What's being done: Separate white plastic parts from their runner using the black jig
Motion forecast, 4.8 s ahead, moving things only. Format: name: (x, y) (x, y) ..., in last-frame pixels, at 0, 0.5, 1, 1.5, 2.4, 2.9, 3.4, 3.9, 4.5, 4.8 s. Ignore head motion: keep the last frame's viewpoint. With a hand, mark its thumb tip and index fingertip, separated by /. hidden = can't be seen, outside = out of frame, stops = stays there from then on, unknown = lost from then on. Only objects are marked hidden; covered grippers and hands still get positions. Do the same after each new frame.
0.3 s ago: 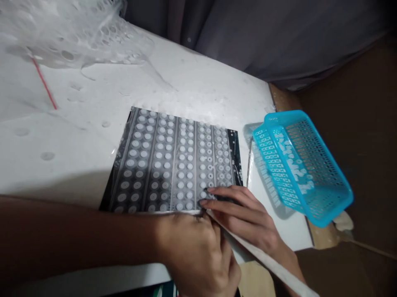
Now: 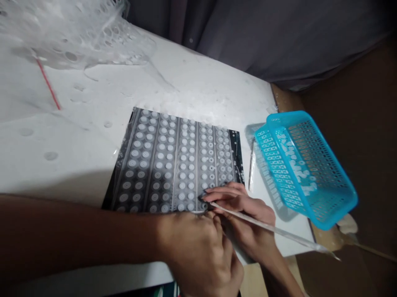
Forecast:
long thin metal pick tool: (273, 229) (271, 238) (276, 234) (269, 231) (272, 212) (274, 211) (275, 208) (267, 215) (269, 189) (258, 201)
left hand: (233, 257)/(224, 245) (230, 260)/(231, 251) (231, 258)/(228, 251) (231, 255)/(230, 249) (229, 254)/(226, 246) (230, 258)/(229, 250) (230, 258)/(229, 251) (229, 259)/(229, 250) (226, 250)/(227, 251) (227, 250)/(229, 248)
right hand: (219, 204)/(216, 212) (219, 207)/(213, 211) (220, 198)/(216, 201) (217, 199)/(212, 202) (215, 185)/(214, 192) (215, 184)/(214, 191) (216, 184)/(218, 193) (218, 186)/(214, 194) (221, 172)/(229, 185) (215, 176)/(214, 184)

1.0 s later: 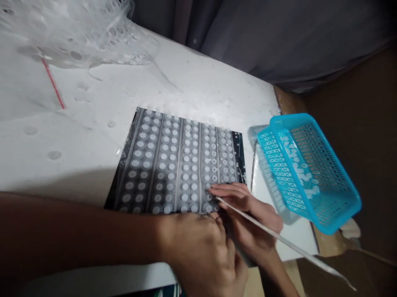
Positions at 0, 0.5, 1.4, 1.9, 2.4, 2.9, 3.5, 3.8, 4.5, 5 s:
long thin metal pick tool: (281, 239) (274, 236) (277, 216) (279, 215) (280, 213) (272, 219) (274, 192) (263, 204) (258, 214) (266, 180)
left hand: (233, 261)/(231, 254) (234, 258)/(233, 252) (231, 257)/(228, 248) (232, 261)/(231, 254) (232, 261)/(231, 254) (231, 262)/(232, 253) (229, 253)/(229, 254) stops
right hand: (223, 200)/(220, 203) (220, 201)/(215, 204) (218, 187)/(217, 194) (218, 186)/(218, 193) (220, 186)/(222, 195) (221, 188)/(218, 196) (224, 174)/(233, 188) (218, 178)/(217, 186) (221, 181)/(210, 185) (221, 164)/(226, 173)

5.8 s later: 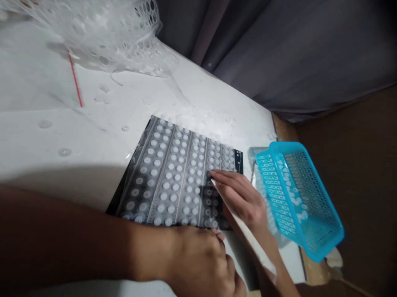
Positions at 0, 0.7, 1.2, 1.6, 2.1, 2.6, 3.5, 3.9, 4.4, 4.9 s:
long thin metal pick tool: (244, 229) (261, 197) (256, 199) (259, 184) (245, 200) (263, 169) (257, 192) (242, 201) (267, 169) (254, 177)
left hand: (226, 274)/(226, 273) (227, 273)/(230, 274) (227, 276)/(227, 275) (225, 282)/(228, 275) (227, 282)/(229, 275) (227, 283)/(228, 274) (230, 279)/(225, 268) (229, 279)/(227, 271) (227, 286)/(230, 275) (226, 283)/(228, 276)
right hand: (224, 187)/(208, 189) (222, 175)/(224, 184) (224, 170)/(219, 175) (222, 165)/(226, 175) (222, 170)/(212, 175) (225, 153)/(228, 164) (222, 168)/(220, 175) (221, 169)/(211, 173) (231, 154)/(236, 162) (220, 159)/(222, 167)

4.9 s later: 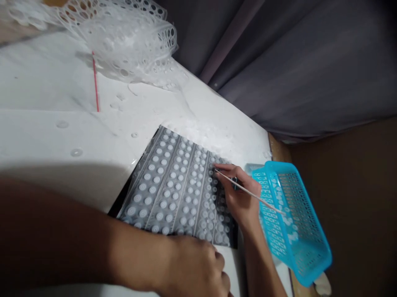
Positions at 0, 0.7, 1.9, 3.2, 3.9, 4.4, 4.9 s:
long thin metal pick tool: (250, 193) (239, 199) (235, 192) (248, 173) (234, 184) (250, 159) (247, 165)
left hand: outside/(218, 294) (238, 279)/(246, 261) (234, 260)/(236, 237) (234, 265)/(229, 239) (239, 267)/(231, 238) (236, 253)/(230, 238) (236, 250)/(230, 238)
right hand: (220, 172)/(221, 181) (223, 173)/(211, 173) (220, 168)/(209, 166) (222, 156)/(222, 162) (219, 161)/(212, 161) (222, 149)/(227, 157) (221, 150)/(219, 155)

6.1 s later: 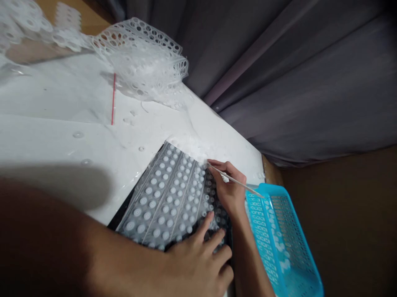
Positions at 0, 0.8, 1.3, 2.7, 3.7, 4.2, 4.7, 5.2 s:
long thin metal pick tool: (235, 181) (223, 186) (236, 174) (233, 183) (221, 185) (239, 182) (221, 200) (244, 183)
left hand: (228, 275)/(223, 263) (229, 275)/(222, 263) (228, 268)/(223, 261) (227, 279)/(223, 266) (227, 283)/(222, 267) (227, 277)/(221, 266) stops
right hand: (212, 166)/(211, 172) (211, 167)/(203, 166) (213, 161)/(214, 169) (206, 170)/(208, 178) (207, 168)/(197, 168) (213, 169)/(216, 176) (211, 176)/(202, 176) (218, 167)/(221, 176)

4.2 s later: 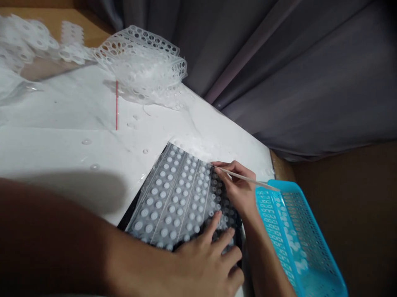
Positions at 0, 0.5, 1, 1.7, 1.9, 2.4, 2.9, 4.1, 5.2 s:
long thin metal pick tool: (246, 179) (228, 199) (251, 180) (246, 192) (243, 195) (251, 181) (237, 190) (231, 199) (244, 202)
left hand: (239, 278)/(232, 266) (239, 280)/(232, 267) (239, 279)/(231, 268) (239, 278)/(232, 266) (239, 279)/(232, 266) (238, 278)/(232, 266) (237, 281)/(232, 267) (231, 295)/(233, 270) outside/(235, 278)
right hand: (218, 167)/(222, 174) (217, 175)/(207, 175) (224, 166)/(227, 175) (217, 178)/(220, 185) (217, 178)/(215, 184) (221, 169)/(228, 179) (212, 174)/(212, 182) (212, 176)/(209, 185) (217, 185)/(220, 193)

